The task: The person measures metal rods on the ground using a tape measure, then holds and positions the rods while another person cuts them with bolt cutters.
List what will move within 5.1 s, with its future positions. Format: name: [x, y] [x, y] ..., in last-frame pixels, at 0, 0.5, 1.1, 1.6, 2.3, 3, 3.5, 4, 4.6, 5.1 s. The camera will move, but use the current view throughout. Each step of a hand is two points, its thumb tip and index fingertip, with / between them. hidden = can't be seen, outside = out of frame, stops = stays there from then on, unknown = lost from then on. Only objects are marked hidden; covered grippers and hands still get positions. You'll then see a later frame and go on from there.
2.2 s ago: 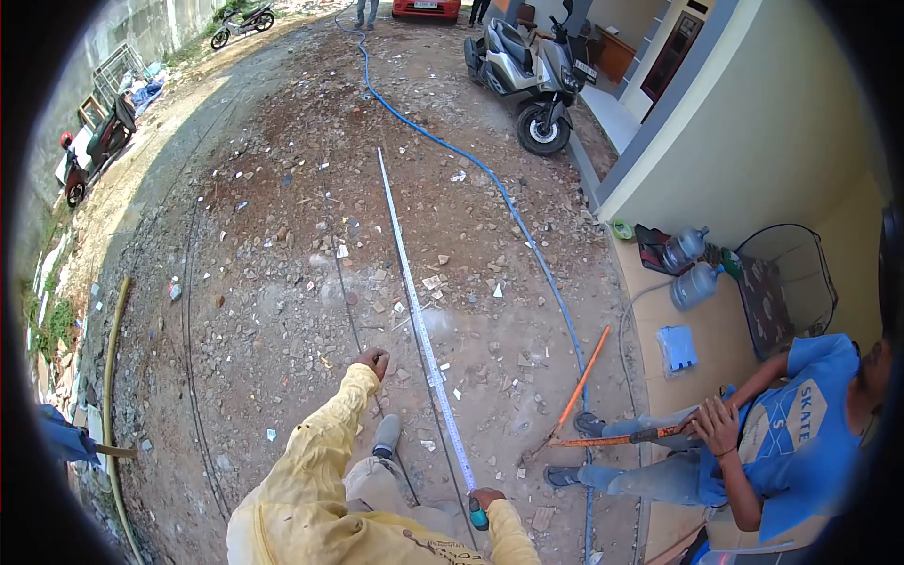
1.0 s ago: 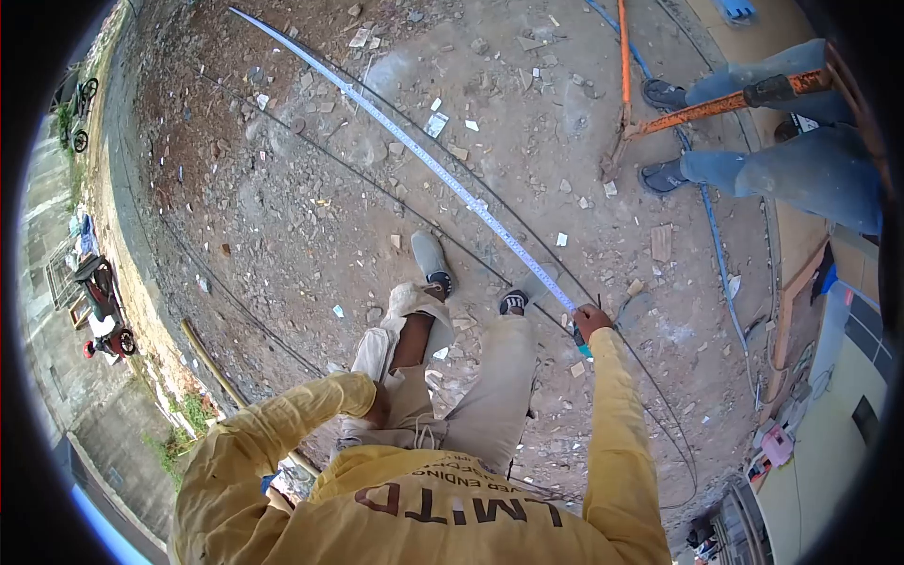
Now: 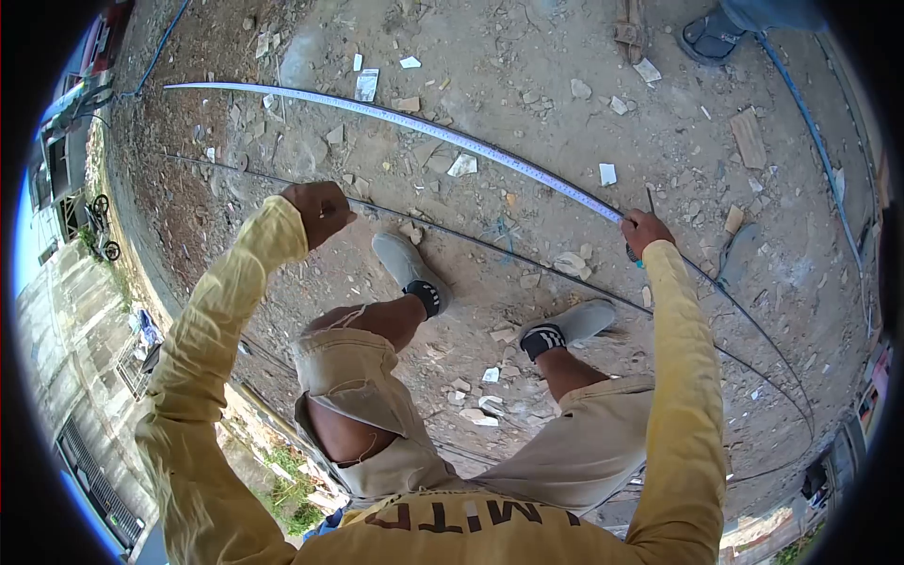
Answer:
teal tape measure: [636, 256] [630, 249] [628, 271] [607, 298] [575, 291] [575, 292] [574, 281] [578, 249] [587, 249] [587, 249]
long bent steel rod: [713, 285] [695, 266] [705, 273] [695, 264] [692, 260] [692, 260] [695, 262] [700, 267] [691, 254] [687, 250]
left hand: [347, 217]/[340, 215] [448, 124]/[438, 119] [454, 132]/[451, 121] [452, 133]/[447, 123] [456, 135]/[444, 120] [456, 135]/[446, 121] [456, 135]/[444, 123] [455, 132]/[444, 121] stops
right hand: [624, 224]/[627, 222] [614, 222]/[618, 223] [601, 252]/[607, 253] [581, 305]/[577, 278] [547, 305]/[552, 274] [549, 307]/[554, 273] [545, 291]/[556, 242] [567, 268]/[572, 225] [611, 218]/[620, 204] [608, 218]/[618, 205]

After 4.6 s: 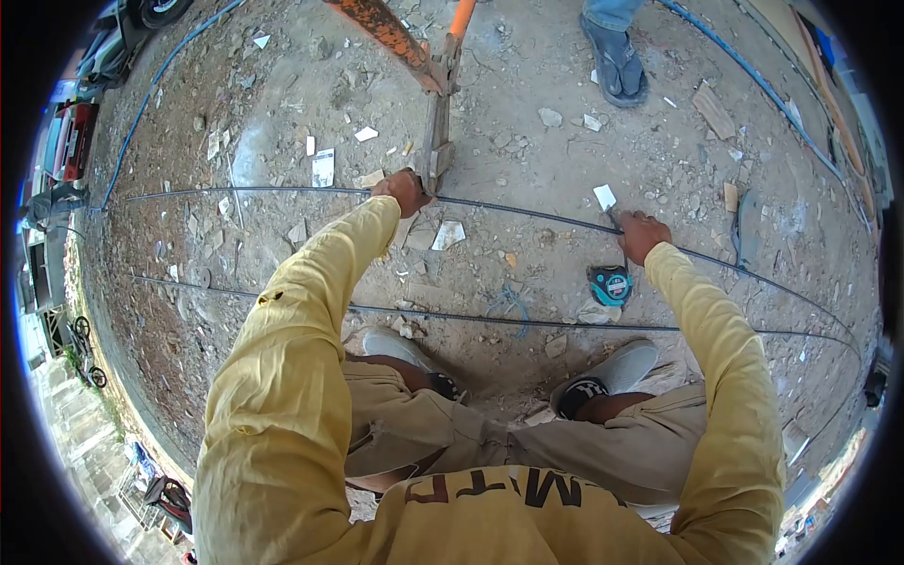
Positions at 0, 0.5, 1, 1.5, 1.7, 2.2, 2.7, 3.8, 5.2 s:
long bent steel rod: [699, 256] [700, 256] [709, 254] [721, 244] [724, 245] [724, 246] [715, 242] [715, 250] [509, 212]
left hand: [428, 198]/[420, 183] [427, 198]/[419, 185] [424, 188]/[414, 181] [419, 175]/[410, 168] [418, 174]/[409, 167] [420, 172]/[412, 163] [396, 175]/[398, 163] [384, 172]/[392, 165] [397, 255]/[395, 246]
right hand: [625, 241]/[628, 223] [623, 242]/[626, 224] [621, 230]/[634, 224] [628, 215]/[643, 210] [628, 214]/[642, 208] [629, 214]/[643, 208] [628, 215]/[642, 208] [614, 225]/[625, 209] [559, 208]/[566, 201]

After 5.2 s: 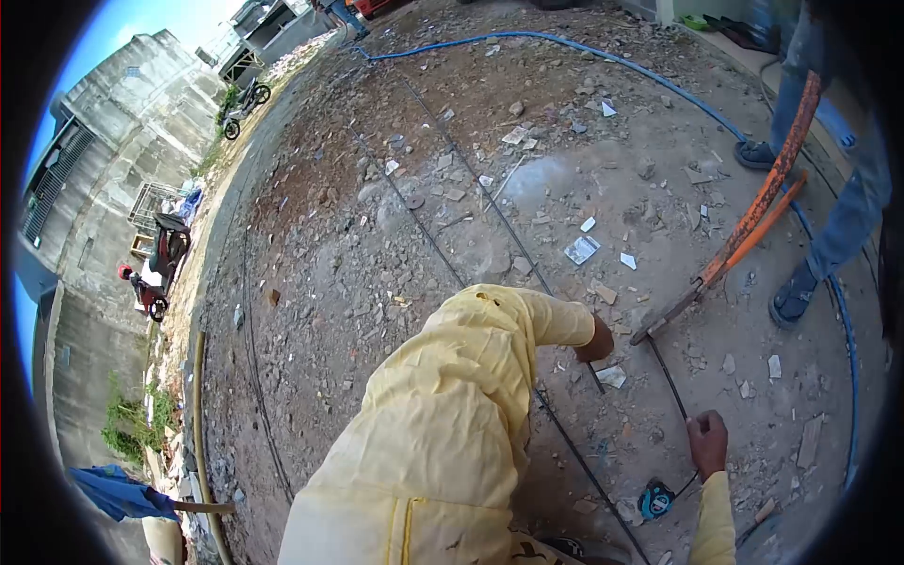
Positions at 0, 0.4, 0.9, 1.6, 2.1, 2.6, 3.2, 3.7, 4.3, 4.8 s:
long bent steel rod: [678, 401] [645, 393] stops
cut steel rod piece: [494, 208] [485, 211] [471, 215] [424, 228] [413, 229] [416, 232] [410, 229] [458, 280] stops
left hand: [580, 355]/[583, 348] [602, 404]/[611, 389] [534, 286]/[529, 300] [463, 260]/[465, 269] [451, 271]/[448, 281] [454, 279]/[449, 284] [451, 271]/[447, 276] [447, 251]/[442, 247] [479, 198]/[473, 212] [459, 220]/[452, 225]
right hand: [692, 425]/[699, 424] [615, 412]/[606, 408] [591, 432]/[590, 435] [536, 384]/[534, 380] [506, 375]/[506, 373] [508, 370]/[512, 361] [504, 369]/[508, 360] [534, 383]/[544, 379] [640, 501]/[661, 475] [643, 501]/[667, 474]

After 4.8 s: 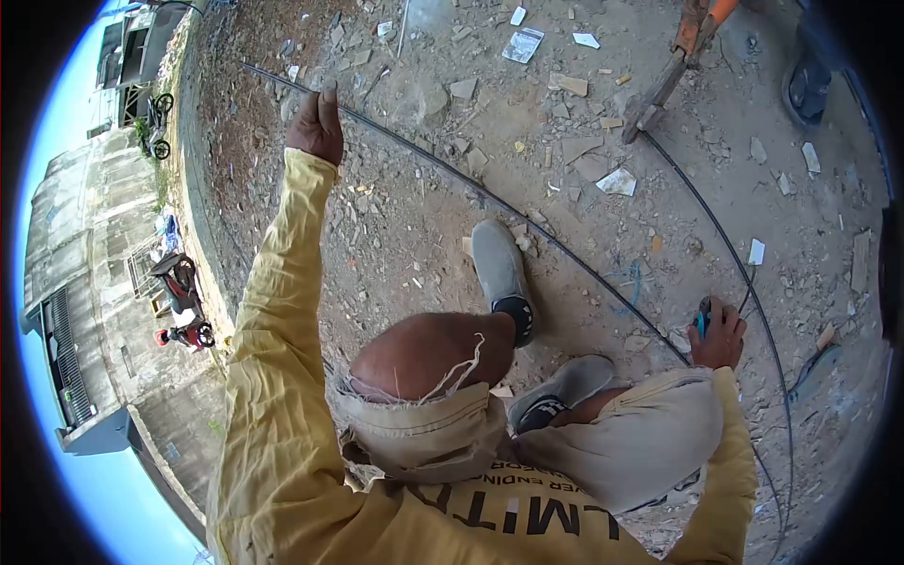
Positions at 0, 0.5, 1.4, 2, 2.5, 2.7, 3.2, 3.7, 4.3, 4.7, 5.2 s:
teal tape measure: [702, 319] [699, 320] [627, 403] stops
long bent steel rod: [760, 311] [760, 311] [669, 383] [683, 397] [704, 384] [709, 382] [714, 367] [719, 356] [726, 365] [732, 380] [720, 355]
cut steel rod piece: [360, 119] [360, 119] [402, 157] [401, 157] [412, 146] [416, 143] [415, 136] [412, 133] [409, 139] [389, 190] [421, 275]
left hand: [330, 95]/[331, 103] [314, 227]/[297, 185] [479, 206]/[494, 193] [482, 204]/[487, 190] [514, 201]/[518, 188] [517, 197]/[523, 184] [521, 188]/[529, 171] [515, 177]/[523, 152] [502, 167]/[524, 142] [468, 226]/[485, 218] [511, 318]/[519, 308]
right hand: [697, 334]/[716, 299] [699, 337]/[720, 306] [618, 401]/[645, 395] [593, 284]/[609, 278] [624, 282]/[636, 277] [628, 277]/[640, 272] [634, 268]/[646, 262] [641, 263]/[655, 255] [641, 264]/[657, 259] [643, 274]/[664, 266] [677, 411]/[694, 416]

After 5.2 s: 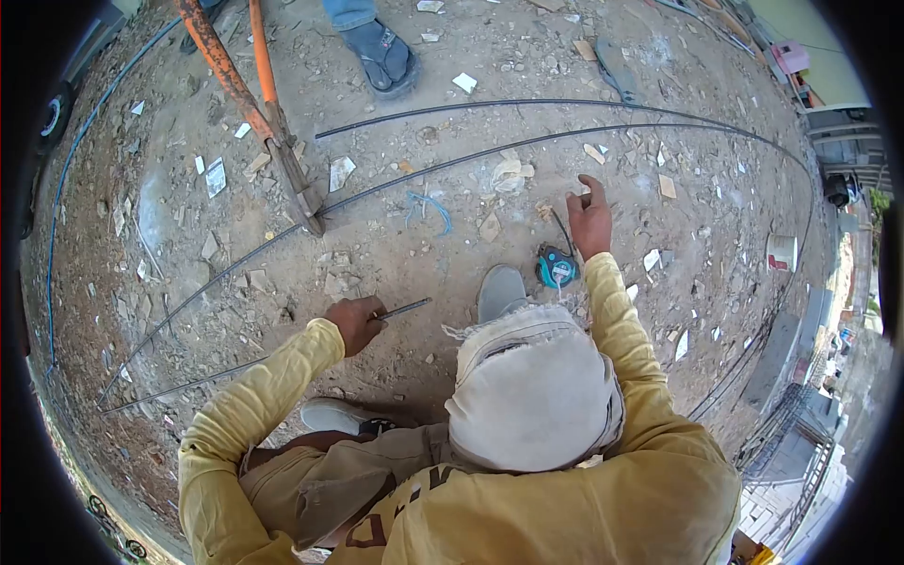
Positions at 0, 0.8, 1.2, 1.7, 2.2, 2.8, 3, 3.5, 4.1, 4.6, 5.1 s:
teal tape measure: [557, 268] [547, 265] [534, 300] [464, 332] [507, 290] [515, 306] [521, 310] [581, 347] [704, 523] [777, 449] [832, 310]
cut steel rod piece: [268, 360] [306, 320] [294, 321] [320, 313] [356, 299] [384, 307] [380, 312] [381, 350] [632, 543] [787, 433] [789, 312]
cut steel rod piece: hidden hidden hidden [202, 296] [202, 296] [222, 312] [233, 326] [247, 372] [306, 440] [361, 415] [361, 415]
left hand: [381, 326]/[380, 315] [292, 337]/[284, 320] [286, 328]/[288, 317] [351, 305]/[350, 293] [314, 273]/[301, 271] [253, 303]/[250, 299] [264, 313]/[261, 309] [275, 364]/[271, 360] [415, 472]/[397, 464] [641, 447]/[590, 460] [635, 398]/[602, 385]
right hand: [567, 196]/[582, 182] [543, 280]/[564, 244] [546, 289]/[519, 281] [437, 298]/[420, 304] [504, 246]/[484, 253] [520, 260]/[501, 267] [526, 261]/[505, 270] [584, 284]/[554, 298] [777, 470]/[743, 491] [822, 395]/[811, 406] [858, 252]/[851, 260]

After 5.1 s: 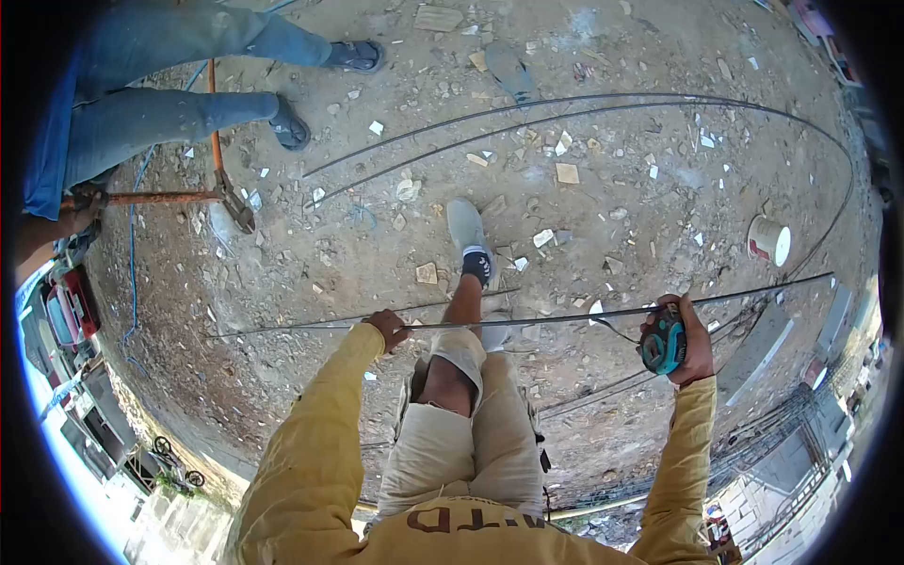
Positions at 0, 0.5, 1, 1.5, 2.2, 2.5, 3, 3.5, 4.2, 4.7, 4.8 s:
teal tape measure: [662, 342] [753, 216] [787, 159] [760, 139] [730, 182] [729, 198] [734, 205] [731, 212] [734, 237] [767, 296] [769, 292]
cut steel rod piece: [523, 322] [525, 259] [609, 185] [597, 167] [572, 161] [572, 163] [564, 161] [563, 157] [627, 130] stops
left hand: [408, 335]/[402, 325] [514, 240]/[504, 243] [636, 150]/[626, 151] [624, 123]/[617, 125] [618, 124]/[612, 127] [618, 123]/[612, 127] [609, 124]/[605, 128] [612, 121]/[607, 124] [601, 132]/[588, 126] [564, 227]/[548, 232] [607, 256]/[590, 263]
right hand: [690, 297]/[663, 302] [757, 179]/[748, 188] [781, 130]/[784, 142] [754, 114]/[755, 122] [717, 156]/[717, 167] [714, 174]/[714, 184] [718, 181]/[719, 191] [715, 191]/[716, 198] [716, 207]/[717, 226] [753, 268]/[754, 288] [757, 264]/[757, 278]

